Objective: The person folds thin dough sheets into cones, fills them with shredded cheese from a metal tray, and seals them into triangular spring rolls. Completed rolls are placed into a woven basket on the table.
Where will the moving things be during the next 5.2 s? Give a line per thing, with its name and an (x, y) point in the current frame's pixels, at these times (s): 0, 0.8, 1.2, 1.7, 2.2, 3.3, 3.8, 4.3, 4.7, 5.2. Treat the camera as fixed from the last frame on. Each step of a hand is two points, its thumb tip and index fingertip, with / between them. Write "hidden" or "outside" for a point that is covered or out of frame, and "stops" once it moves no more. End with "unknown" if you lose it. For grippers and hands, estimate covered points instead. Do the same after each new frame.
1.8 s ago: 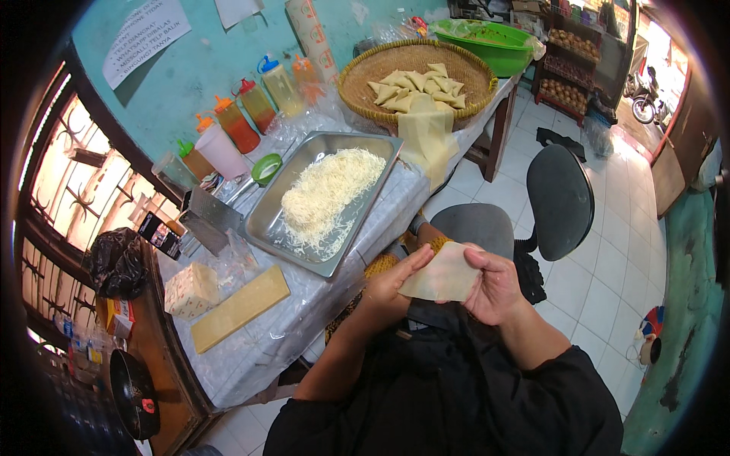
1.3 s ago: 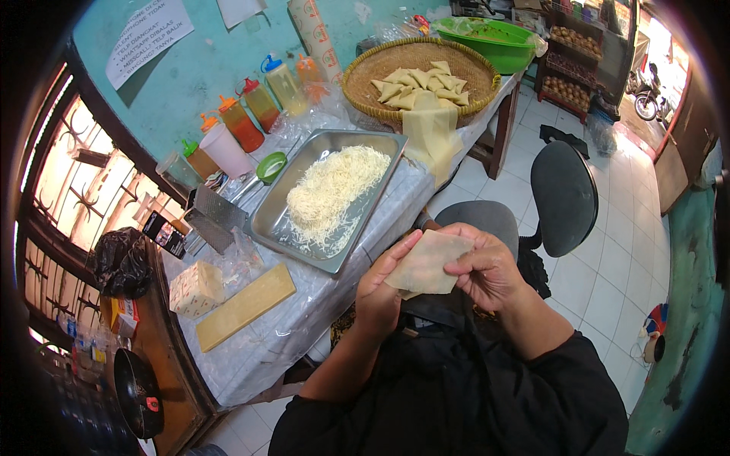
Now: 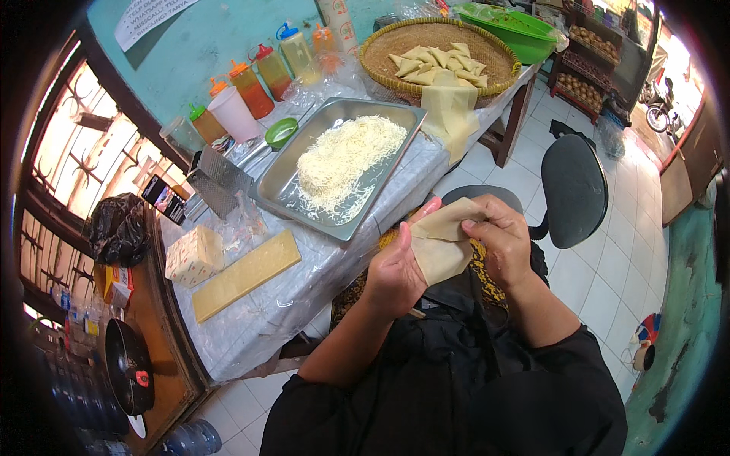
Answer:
thin dough wrapper: (441, 242) (436, 248) (436, 247) (430, 243) (482, 270) (416, 232) (382, 218) (279, 132) (303, 149) (302, 149)
left hand: (401, 219)/(441, 204) (393, 210)/(441, 209) (399, 216)/(439, 208) (385, 222)/(424, 202) (442, 265)/(480, 254) (430, 268)/(422, 207) (397, 251)/(385, 198) (301, 149)/(281, 122) (321, 162)/(302, 140) (320, 161)/(302, 139)
right hand: (467, 226)/(457, 209) (453, 282)/(449, 268) (453, 280)/(448, 265) (452, 256)/(453, 199) (503, 246)/(459, 213) (442, 260)/(432, 245) (440, 226)/(419, 181) (386, 147)/(382, 141) (375, 172)/(372, 170) (378, 181)/(376, 177)

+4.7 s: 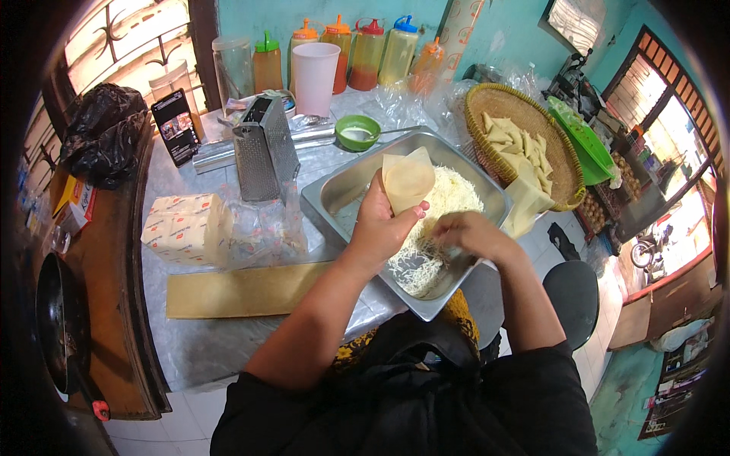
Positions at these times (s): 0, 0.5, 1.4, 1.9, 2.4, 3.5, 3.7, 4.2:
thin dough wrapper: (407, 180) (407, 180) (420, 187) (424, 199) (418, 198) (409, 202) (413, 189) (418, 189)
left hand: (422, 209)/(410, 168) (423, 208)/(412, 168) (428, 218)/(423, 174) (429, 227)/(426, 178) (434, 223)/(427, 182) (410, 192)/(417, 179) (424, 216)/(421, 175) (430, 218)/(422, 172)
right hand: (446, 235)/(438, 227) (446, 246)/(440, 237) (449, 257)/(437, 253) (464, 188)/(447, 184) (443, 193)/(429, 177) (427, 274)/(419, 267) (413, 271)/(398, 263) (447, 250)/(439, 250)

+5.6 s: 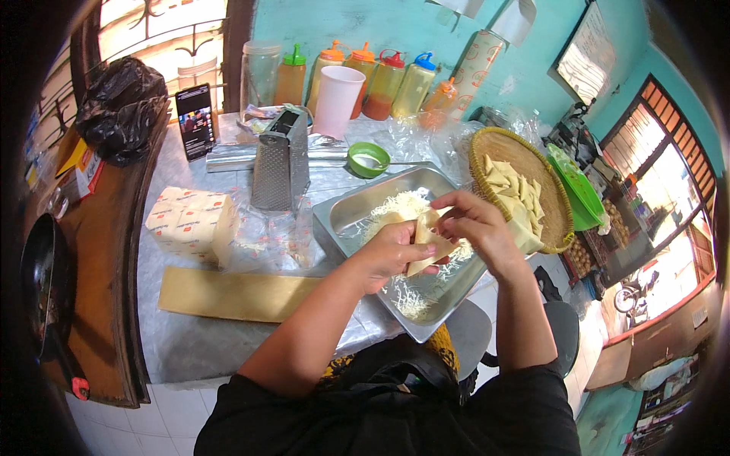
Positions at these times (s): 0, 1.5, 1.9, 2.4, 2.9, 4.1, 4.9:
thin dough wrapper: (429, 242) (429, 240) (447, 248) (452, 245) (453, 250) (458, 249) (421, 247)
left hand: (438, 249)/(444, 232) (433, 239)/(440, 225) (449, 260)/(457, 238) (448, 245)/(454, 238) (430, 228)/(448, 228) (421, 218)/(445, 234) (416, 222)/(430, 230)
right hand: (448, 224)/(435, 210) (433, 279)/(411, 264) (468, 272)/(450, 220) (451, 253)/(452, 220) (455, 260)/(452, 222) (445, 263)/(447, 233) (422, 252)/(418, 262)

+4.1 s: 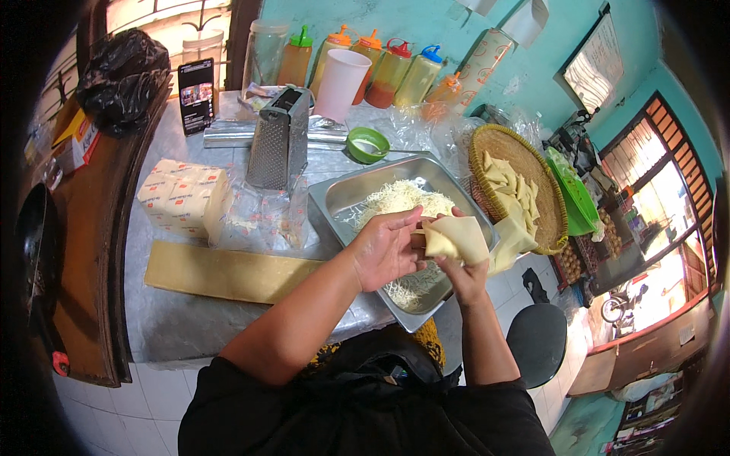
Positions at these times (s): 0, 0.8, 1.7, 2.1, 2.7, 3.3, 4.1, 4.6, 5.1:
thin dough wrapper: (453, 241) (415, 236) (407, 234) (401, 224) (417, 226) (425, 228) (415, 238) (422, 219) (415, 205)
left hand: (417, 207)/(440, 225) (411, 211)/(425, 220) (398, 207)/(412, 208) (384, 200)/(403, 201) (403, 212)/(417, 211) (417, 227)/(421, 216) (420, 223)/(429, 218) (424, 225)/(429, 208) (407, 207)/(416, 190)
right hand: (438, 254)/(442, 224) (416, 241)/(411, 251) (422, 244)/(422, 218) (410, 256)/(409, 223) (424, 234)/(421, 219) (434, 231)/(433, 222) (414, 254)/(429, 201) (410, 255)/(449, 194) (424, 241)/(405, 222)

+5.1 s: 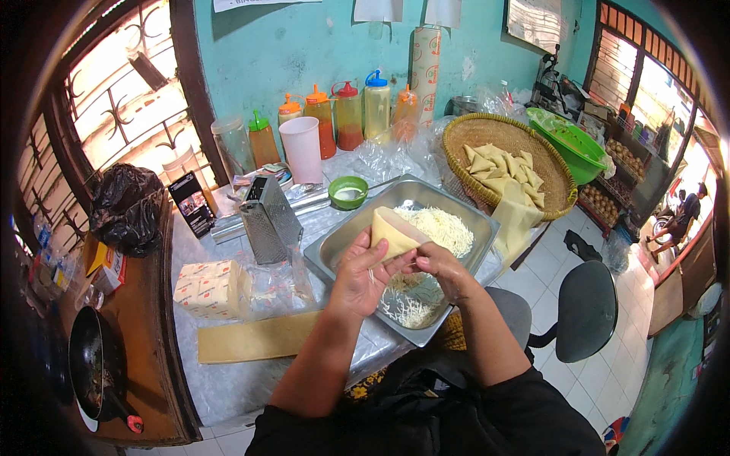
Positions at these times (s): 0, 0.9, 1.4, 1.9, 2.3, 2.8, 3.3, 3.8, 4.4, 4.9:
thin dough wrapper: (395, 234) (414, 258) (412, 263) (426, 256) (422, 258) (397, 242) (329, 225) (322, 225) (334, 227) (342, 226)
left hand: (383, 240)/(391, 220) (397, 249)/(408, 234) (390, 235)/(418, 241) (422, 256)/(431, 254) (418, 255)/(428, 253) (389, 237)/(394, 228) (321, 218)/(323, 208) (314, 218)/(316, 208) (325, 220)/(329, 208) (331, 218)/(336, 205)
right hand: (412, 262)/(399, 249) (407, 266)/(402, 236) (416, 278)/(409, 243) (428, 265)/(415, 247) (445, 245)/(414, 241) (428, 218)/(405, 231) (383, 195)/(382, 190) (382, 200)/(384, 197) (391, 195)/(391, 192) (405, 174)/(406, 171)

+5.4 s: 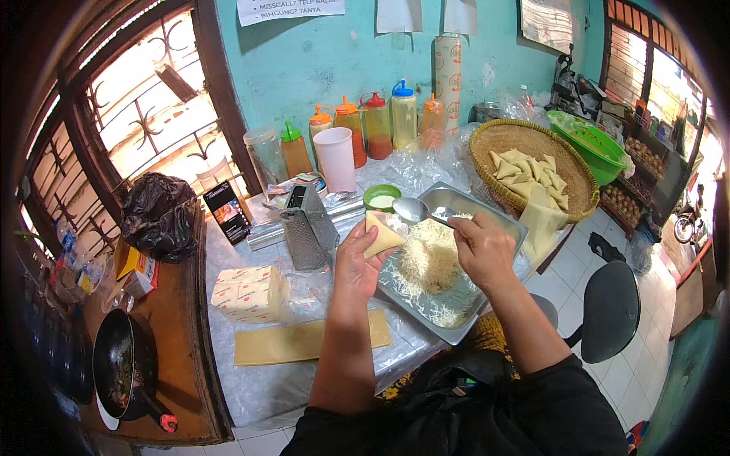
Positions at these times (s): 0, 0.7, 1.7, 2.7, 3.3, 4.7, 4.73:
thin dough wrapper: (382, 235) (389, 239) (392, 240) (424, 252) (529, 364) (557, 169) (554, 155)
metal spoon: (424, 214) (432, 223) (436, 222) (404, 200) stops
left hand: (375, 227)/(379, 213) (381, 229)/(385, 218) (383, 231)/(390, 221) (410, 251)/(419, 224) (533, 369)/(531, 328) (450, 332)/(441, 306) (447, 331)/(439, 305)
right hand: (457, 234)/(453, 226) (470, 247)/(462, 236) (470, 250)/(460, 236) (464, 290)/(442, 248) (512, 387)/(544, 343) (580, 194)/(573, 187) (582, 194)/(575, 187)

